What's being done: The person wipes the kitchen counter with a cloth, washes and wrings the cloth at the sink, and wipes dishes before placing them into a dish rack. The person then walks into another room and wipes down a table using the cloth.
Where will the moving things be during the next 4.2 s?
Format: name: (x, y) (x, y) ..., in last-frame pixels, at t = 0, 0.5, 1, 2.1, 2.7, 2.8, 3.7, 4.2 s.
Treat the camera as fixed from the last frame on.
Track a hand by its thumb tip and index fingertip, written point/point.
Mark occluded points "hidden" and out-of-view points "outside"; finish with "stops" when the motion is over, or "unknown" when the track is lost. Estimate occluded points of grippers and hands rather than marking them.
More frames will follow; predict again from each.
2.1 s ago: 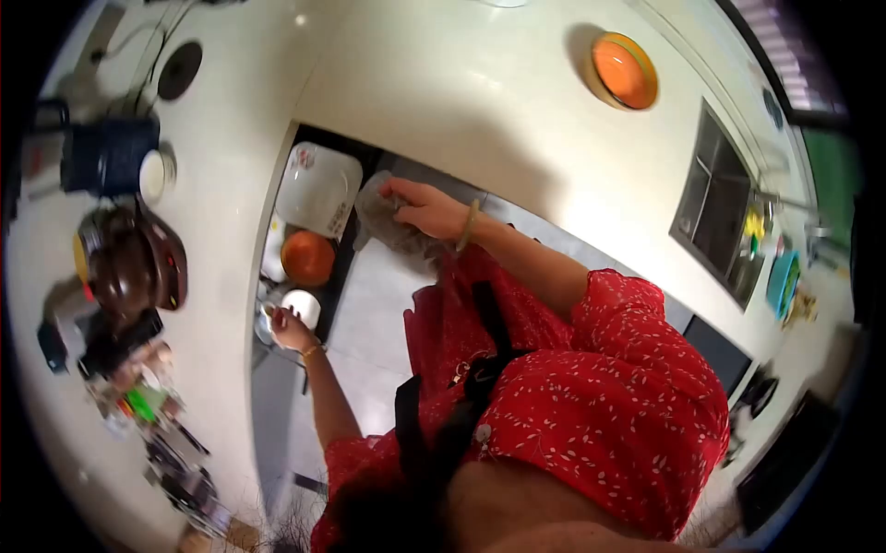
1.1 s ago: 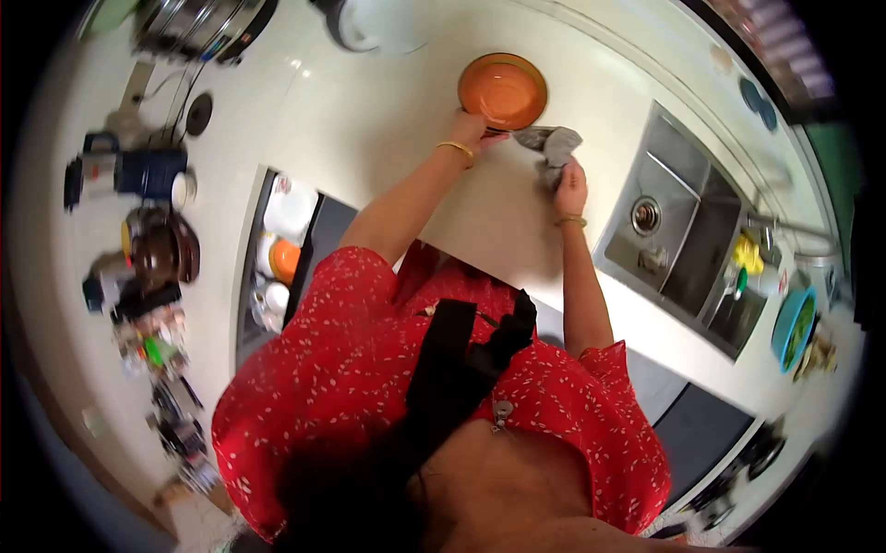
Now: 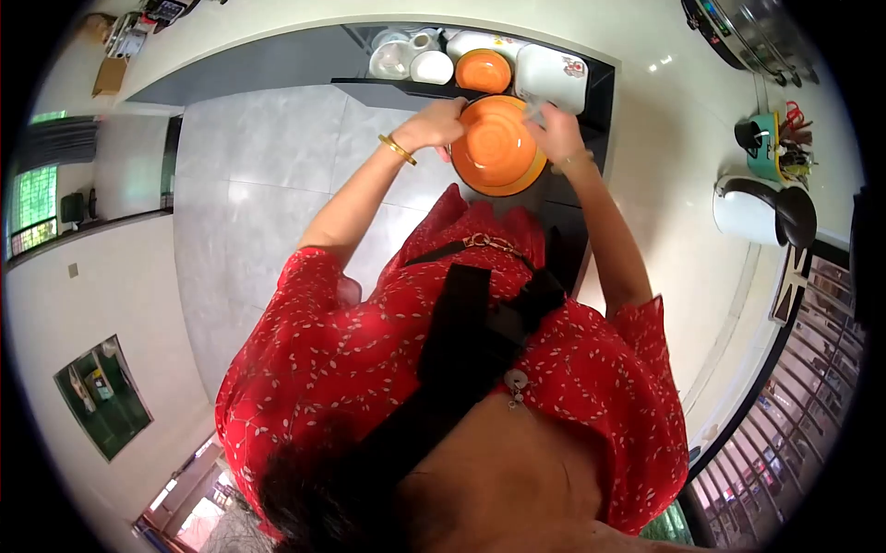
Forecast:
grey cloth: (534, 112) (472, 94) (484, 107) (525, 188) (532, 181) (531, 182) (499, 14) (362, 28)
orange bowl with yellow rim: (498, 144) (446, 141) (437, 128) (455, 115) (434, 115) (437, 115) (436, 108) (436, 108)
left hand: (468, 125)/(470, 115) (403, 134)/(408, 124) (406, 154)/(409, 158) (437, 136)/(447, 150) (409, 134)/(413, 140) (410, 131)/(413, 138) (394, 159)/(404, 170) (383, 155)/(397, 156)
right hand: (527, 121)/(531, 110) (469, 111)/(474, 106) (472, 123)/(471, 125) (532, 169)/(526, 169) (544, 176)/(539, 175) (544, 176)/(539, 173) (515, 34)/(515, 27) (374, 60)/(372, 46)

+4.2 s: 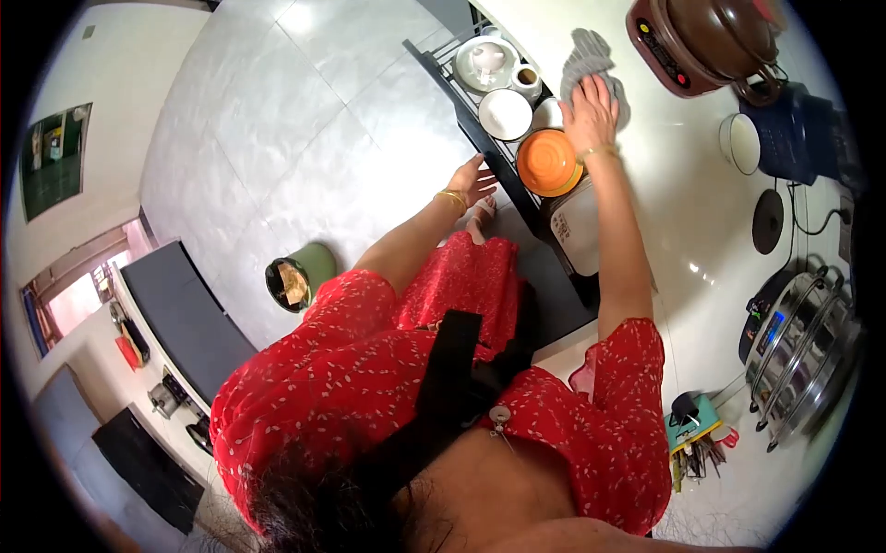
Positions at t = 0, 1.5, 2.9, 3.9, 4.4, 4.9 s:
grey cloth: (590, 69) (555, 130) (649, 239) (579, 43) outside outside
pull-out dish rack drawer: (526, 163) (526, 163) (534, 151) (494, 34) stops
left hand: (480, 155)/(487, 160) (526, 214)/(529, 220) (517, 134)/(526, 144) (373, 142)/(382, 147) (347, 99)/(353, 103) (363, 161)/(370, 166)
right hand: (566, 103)/(577, 89) (566, 159)/(571, 137) (665, 246)/(671, 239) (549, 63)/(560, 44) outside unknown

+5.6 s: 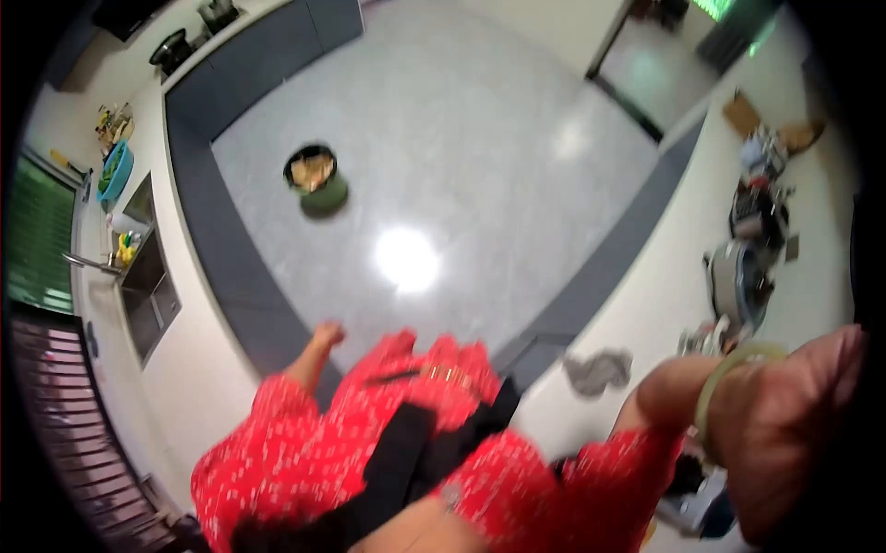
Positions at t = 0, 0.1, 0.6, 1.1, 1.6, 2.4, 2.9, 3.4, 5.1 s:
grey cloth: (598, 372) (598, 372) (600, 373) (601, 373) (603, 374) (640, 355) (671, 287) (693, 259) (742, 116)
left hand: (340, 321)/(339, 328) (335, 332)/(338, 338) (319, 355)/(323, 356) (306, 356)/(309, 352) (346, 310)/(350, 310) (424, 274)/(428, 276) (436, 221)/(438, 223) (567, 141)/(568, 146) (642, 87)/(639, 84)

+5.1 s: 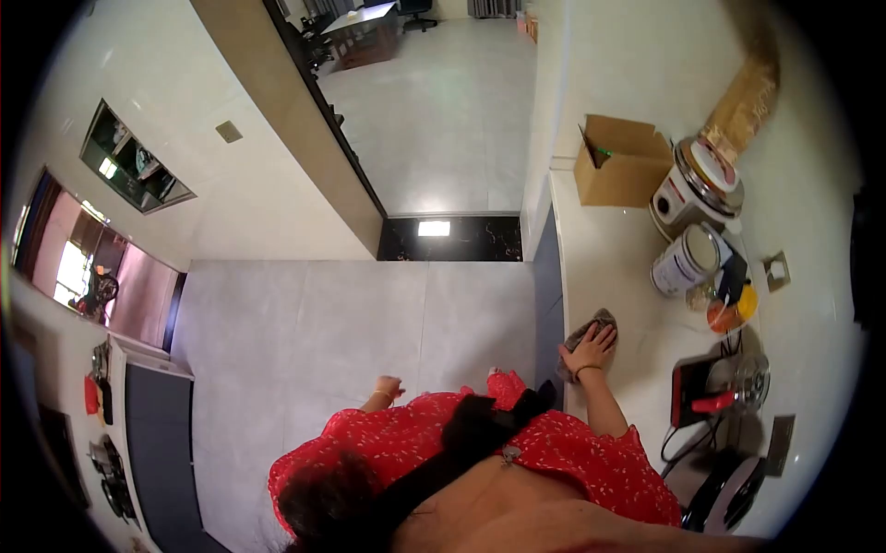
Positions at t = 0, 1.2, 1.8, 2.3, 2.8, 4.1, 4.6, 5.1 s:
grey cloth: (590, 340) hidden (415, 48) (405, 31) (385, 35) (388, 10) outside outside
left hand: (401, 391)/(395, 389) (401, 153)/(402, 154) (372, 131)/(374, 133) (396, 27)/(403, 27) (377, 31)/(383, 33) (380, 8)/(384, 10) outside outside
right hand: (564, 347)/(598, 323) (520, 199)/(527, 207) (416, 42)/(423, 47) outside outside outside outside outside

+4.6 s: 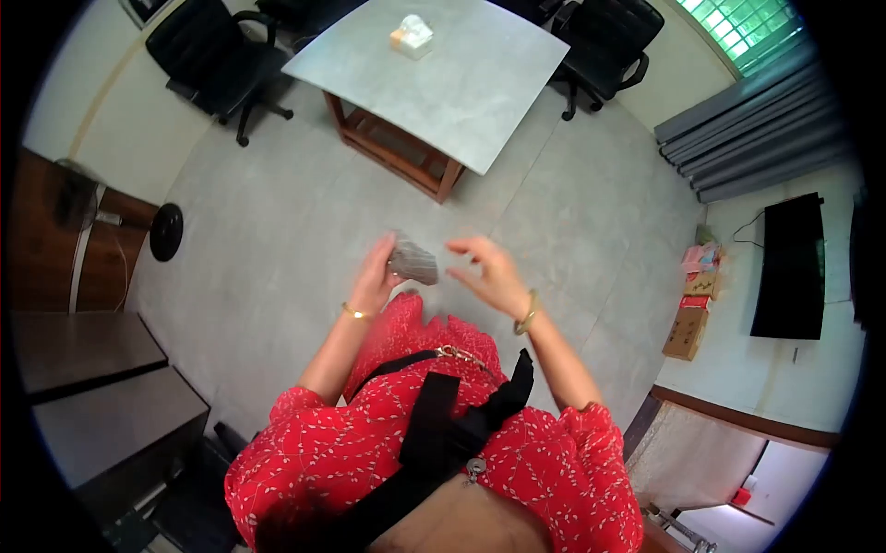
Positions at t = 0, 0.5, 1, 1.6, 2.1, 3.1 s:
grey cloth: (411, 260) (462, 280) (432, 203) (409, 149) (389, 119) (375, 224)
tissue pack: (411, 37) (411, 37) (411, 37) (256, 130) (212, 193) (211, 180)
left hand: (389, 236)/(404, 239) (442, 267)/(447, 260) (330, 248)/(331, 244) (313, 140)/(253, 160) (271, 231)/(237, 251) (267, 221)/(226, 228)
right hand: (454, 264)/(457, 238) (477, 276)/(483, 277) (430, 224)/(432, 205) (415, 197)/(399, 164) (387, 163)/(378, 134) (412, 247)/(384, 246)

